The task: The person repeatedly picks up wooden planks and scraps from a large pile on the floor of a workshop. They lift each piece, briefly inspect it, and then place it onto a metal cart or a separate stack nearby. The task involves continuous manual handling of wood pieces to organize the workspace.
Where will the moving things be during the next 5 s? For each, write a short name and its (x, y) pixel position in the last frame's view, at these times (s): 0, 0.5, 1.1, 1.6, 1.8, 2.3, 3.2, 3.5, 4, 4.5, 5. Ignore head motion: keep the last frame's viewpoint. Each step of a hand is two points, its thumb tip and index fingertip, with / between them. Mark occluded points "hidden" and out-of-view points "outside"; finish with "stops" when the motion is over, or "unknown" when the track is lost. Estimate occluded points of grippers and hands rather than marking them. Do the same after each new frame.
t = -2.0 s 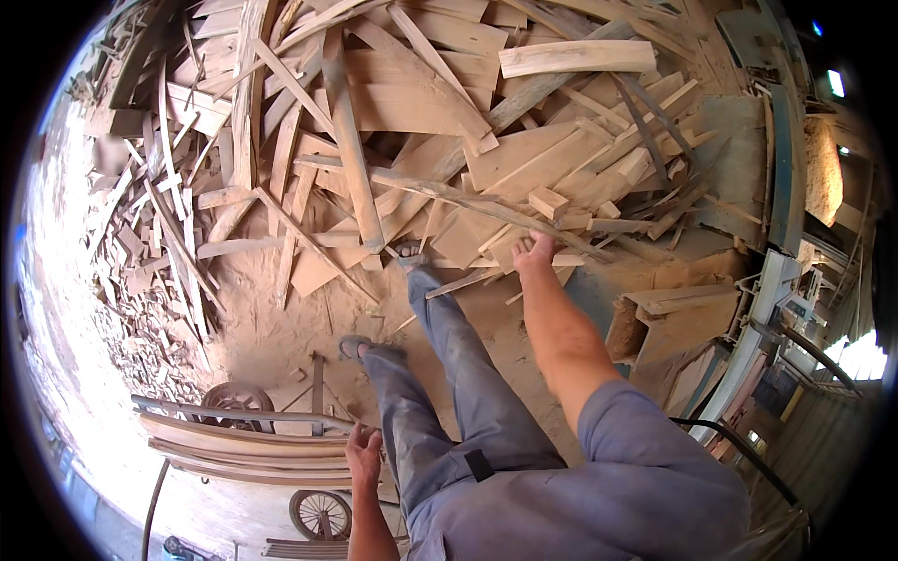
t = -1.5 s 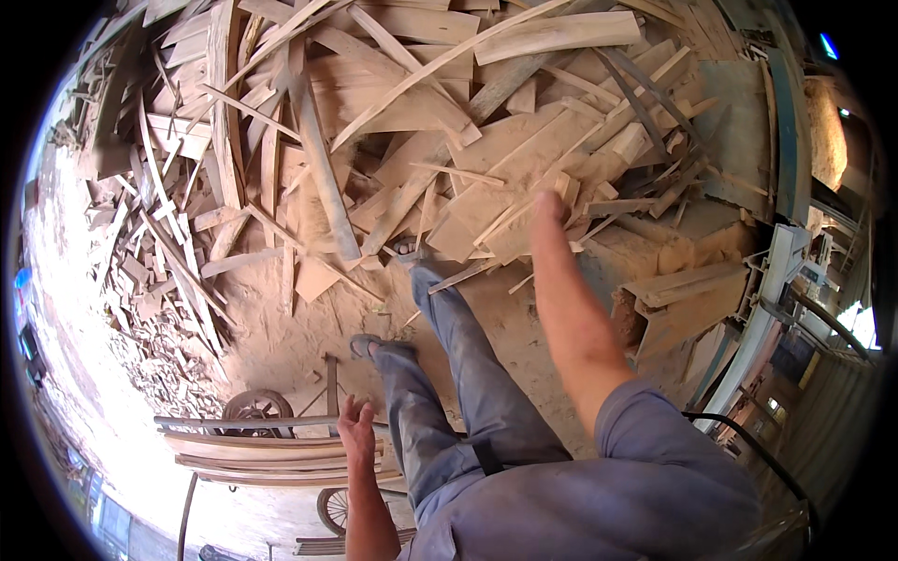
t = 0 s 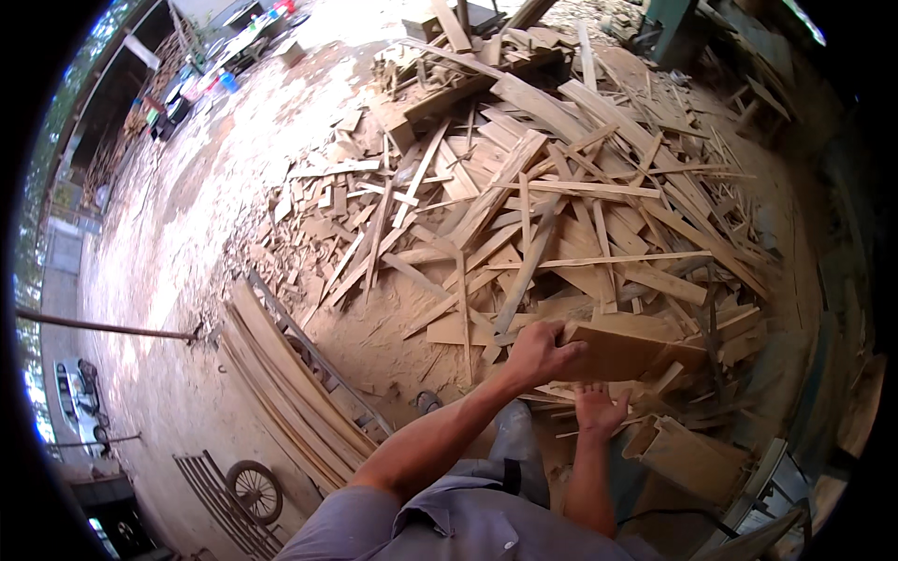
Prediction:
long thin wood strip: (596, 261) (596, 261) (596, 261) (596, 261) (596, 261) (596, 261) (529, 272) (488, 282) (313, 179) (346, 210) (346, 210)
grey weathered slat: (526, 273) (526, 273) (526, 273) (526, 273) (526, 273) (526, 273) (498, 282) (454, 286) (310, 231) (337, 223) (337, 223)
wide tan plank: (624, 353) (426, 393) (298, 386) (301, 372) (301, 372) (301, 372) (301, 372) (301, 372) (301, 372) hidden hidden
left hand: (577, 348)/(566, 340) (292, 449)/(297, 441) (347, 527)/(354, 525) (358, 482)/(354, 476) (347, 437)/(338, 430) (413, 443)/(405, 433) (440, 378)/(425, 341) (367, 399)/(360, 375) (315, 302)/(295, 288) (385, 396)/(379, 384) (421, 394)/(412, 377)
right hand: (630, 386)/(610, 367) (453, 398)/(448, 393) (308, 448)/(305, 437) (495, 383)/(497, 372) (567, 384)/(566, 384) (544, 298)/(558, 300) (479, 304)/(482, 298) (418, 334)/(421, 324) (341, 259)/(347, 240) (572, 359)/(583, 358) (598, 288)/(618, 268)

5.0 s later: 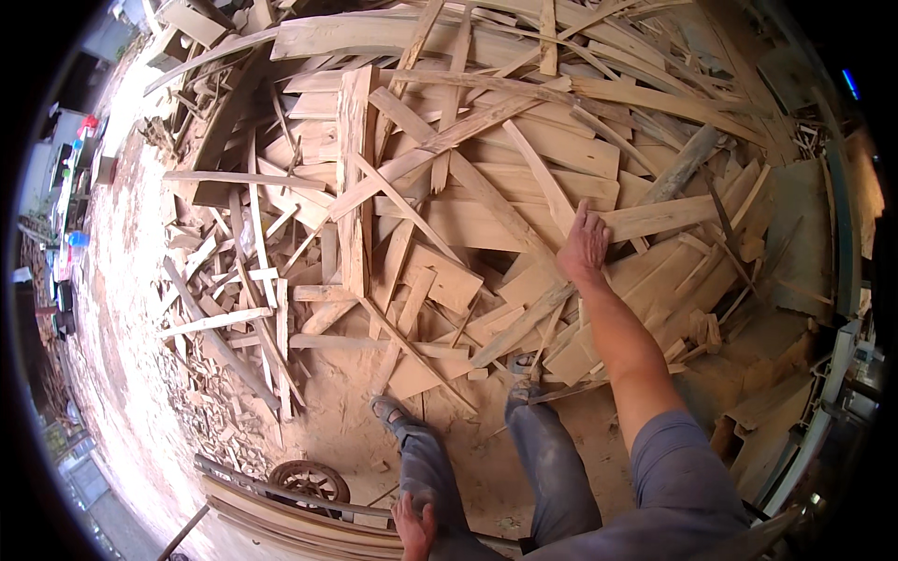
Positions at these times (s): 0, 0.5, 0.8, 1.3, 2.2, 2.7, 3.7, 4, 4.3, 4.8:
long brown slat: (480, 189) (480, 189) (326, 264) (181, 364) stops
short pale slat: (542, 175) (477, 236) (440, 231) (365, 224) (365, 224) (365, 224) (365, 224) (365, 224) (365, 224) (400, 201)
thick rough wood slab: (356, 175) (356, 175) (356, 175) (356, 175) (365, 178) (236, 273) (219, 307) stops
flat slat with ragged end: (428, 151) (428, 151) (428, 151) (428, 151) (428, 151) (428, 151) (434, 176) (428, 247) (251, 285) (257, 316)
left hand: (431, 507)/(409, 493) (427, 504)/(406, 491) (418, 506)/(401, 494) (415, 506)/(399, 492) (403, 507)/(390, 494) (401, 500)/(391, 490) (414, 502)/(406, 494) stops
right hand: (568, 243)/(585, 202) (496, 277)/(502, 256) (430, 345)/(437, 324) (343, 359)/(341, 332) (357, 272)/(369, 256) (258, 389)/(253, 343) (415, 189)/(404, 186) (390, 272)/(387, 258) (257, 401)/(254, 390) (469, 240)/(482, 221)

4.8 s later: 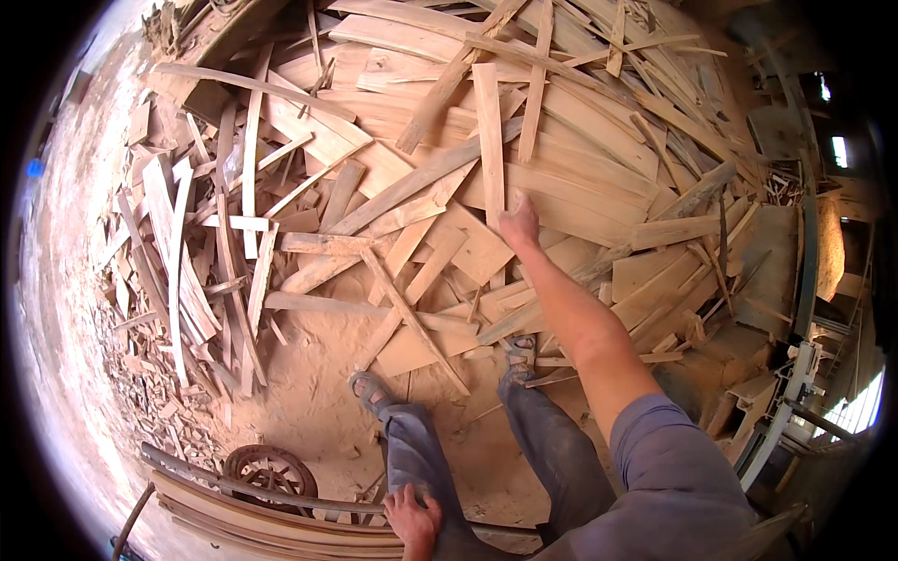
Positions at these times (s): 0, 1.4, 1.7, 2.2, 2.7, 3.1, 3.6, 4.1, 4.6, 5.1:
short pale slat: (490, 143) (120, 316) (120, 316) (120, 316) (120, 316) (120, 316) hidden hidden hidden hidden
bunch of long slats: (414, 189) (469, 206) (374, 95) (170, 279) (170, 279) (170, 279) (170, 279) (170, 279) hidden hidden
bunch of narrow wood strips: (414, 292) (414, 292) (414, 292) (414, 292) (394, 291) (309, 370) (152, 367) (188, 269) stops
wide pale plank with knot: (386, 168) (386, 168) (386, 168) (386, 168) (386, 168) (386, 168) (386, 168) (393, 195) (411, 278) (553, 380)
left hand: (426, 500)/(410, 487) (411, 509)/(395, 500) (419, 504)/(406, 496) (419, 514)/(404, 505) (417, 520)/(400, 512) (431, 516)/(415, 509) (428, 504)/(411, 495) (423, 504)/(408, 495) (461, 414)/(462, 399) (522, 376)/(532, 368)
right hand: (504, 207)/(519, 191) (522, 161)/(519, 154) outside (436, 283)/(415, 255) (420, 270)/(394, 240) (381, 371)/(373, 338) (245, 456)/(230, 387) (491, 258)/(494, 244) (516, 387)/(527, 366) (678, 468)/(688, 443)

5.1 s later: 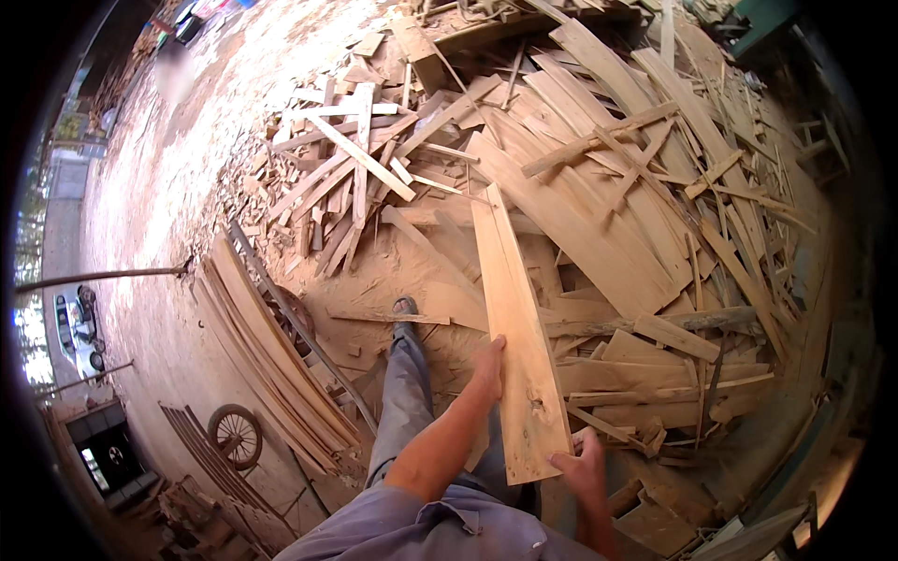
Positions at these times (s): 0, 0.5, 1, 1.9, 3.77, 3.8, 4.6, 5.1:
wide pale plank with knot: (516, 337) (527, 394) (342, 376) (281, 336) (275, 345) stops
stack of wide planks: (582, 231) (582, 231) (582, 231) (582, 231) (582, 231) (582, 231) (576, 240) (551, 243)
left hand: (504, 337)/(514, 346) (523, 382)/(547, 386) (359, 378)/(408, 378) (323, 415)/(335, 415) (385, 436)/(375, 425) (388, 437)/(378, 424) (436, 435)/(421, 423) (454, 434)/(440, 421)
right hand: (551, 457)/(570, 447) (631, 506)/(644, 490) outside (400, 421)/(405, 408) (516, 341)/(526, 330) (540, 339)/(550, 329) (642, 321)/(650, 307) (613, 339)/(617, 328)

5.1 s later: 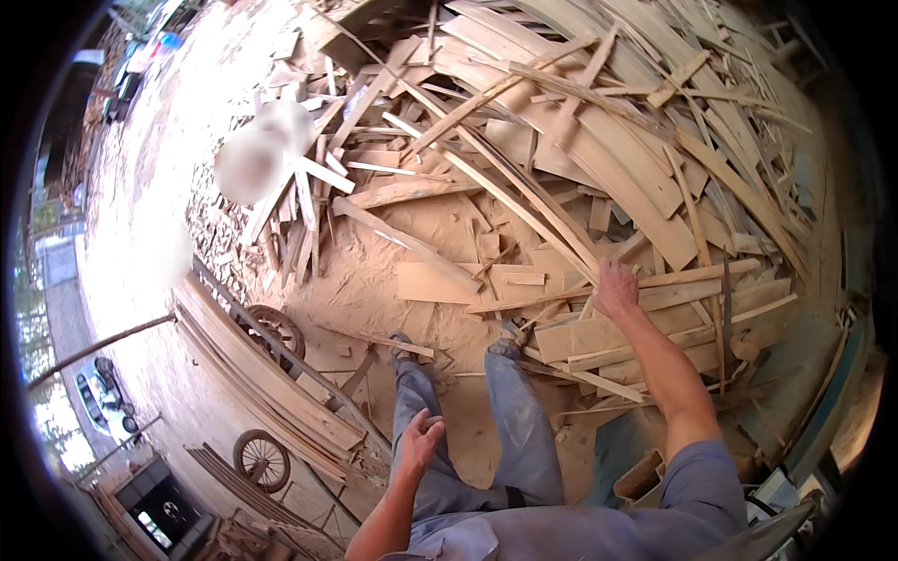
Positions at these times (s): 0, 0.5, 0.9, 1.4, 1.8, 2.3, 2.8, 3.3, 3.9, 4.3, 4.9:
stack of wide planks: (505, 189) (457, 330) (428, 379) (412, 362) (332, 384) (257, 379) stops
plank with dark bark edge: hidden hidden hidden hidden hidden hidden (640, 332) (640, 332) (640, 332) (650, 336) (616, 398)
left hand: (440, 424)/(427, 411) (425, 444)/(455, 430) (409, 490)/(415, 453) (346, 499)/(352, 479) (288, 538)/(285, 505) (378, 503)/(366, 493) (359, 450)/(350, 432) (410, 414)/(398, 392) (437, 401)/(420, 384) (462, 395)/(444, 374) (460, 420)/(479, 408)
right hand: (602, 284)/(604, 270) (478, 470)/(488, 456) (460, 503)/(444, 497) (441, 371)/(424, 372) (305, 405)/(307, 395) (356, 434)/(349, 412) (490, 417)/(494, 397) (549, 375)/(543, 374) (579, 343)/(585, 346) (582, 342)/(582, 338) (472, 435)/(460, 430)

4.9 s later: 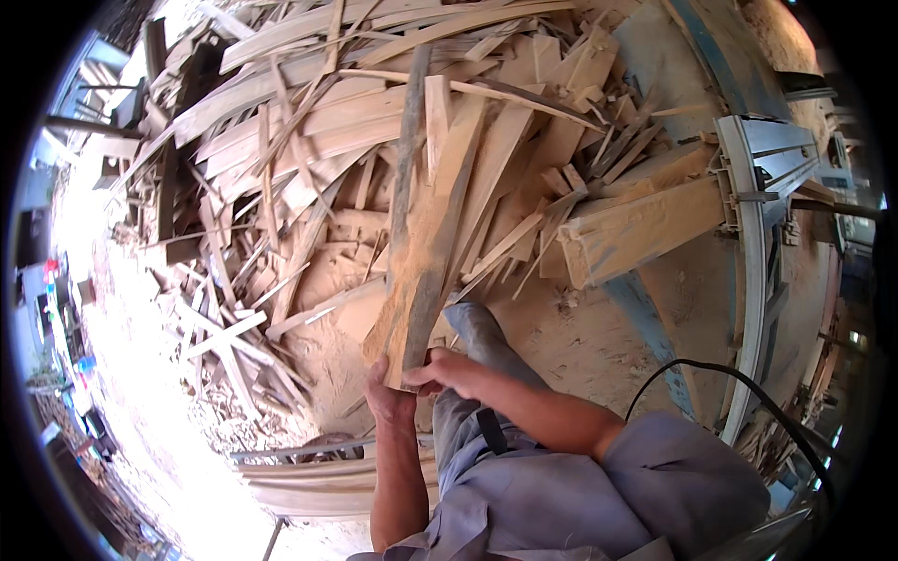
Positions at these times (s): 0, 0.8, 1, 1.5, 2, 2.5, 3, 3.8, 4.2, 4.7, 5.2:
plank with dark bark edge: (435, 238) (396, 504) (406, 512) (376, 521) (385, 506) (369, 502) (381, 508) (386, 514) (388, 510) (379, 506) (379, 506)
smooth light plank: (477, 196) (406, 467) (425, 479) (338, 477) (341, 483) (331, 480) (342, 501) (347, 518) stops
left hand: (386, 355)/(398, 338) outside outside/(478, 558) (470, 521)/(465, 515) (472, 498)/(469, 491) (455, 486)/(453, 483) (469, 504)/(468, 499) (482, 523)/(482, 514) (471, 522)/(469, 518) (484, 485)/(488, 485) (450, 484)/(448, 485)
right hand: (411, 358)/(413, 364) (382, 447)/(378, 449) (392, 491)/(392, 486) (393, 508)/(386, 496) (447, 353)/(448, 351) (387, 489)/(379, 473) (388, 507)/(379, 502) (414, 532)/(418, 530) (415, 531)/(411, 522) outside outside

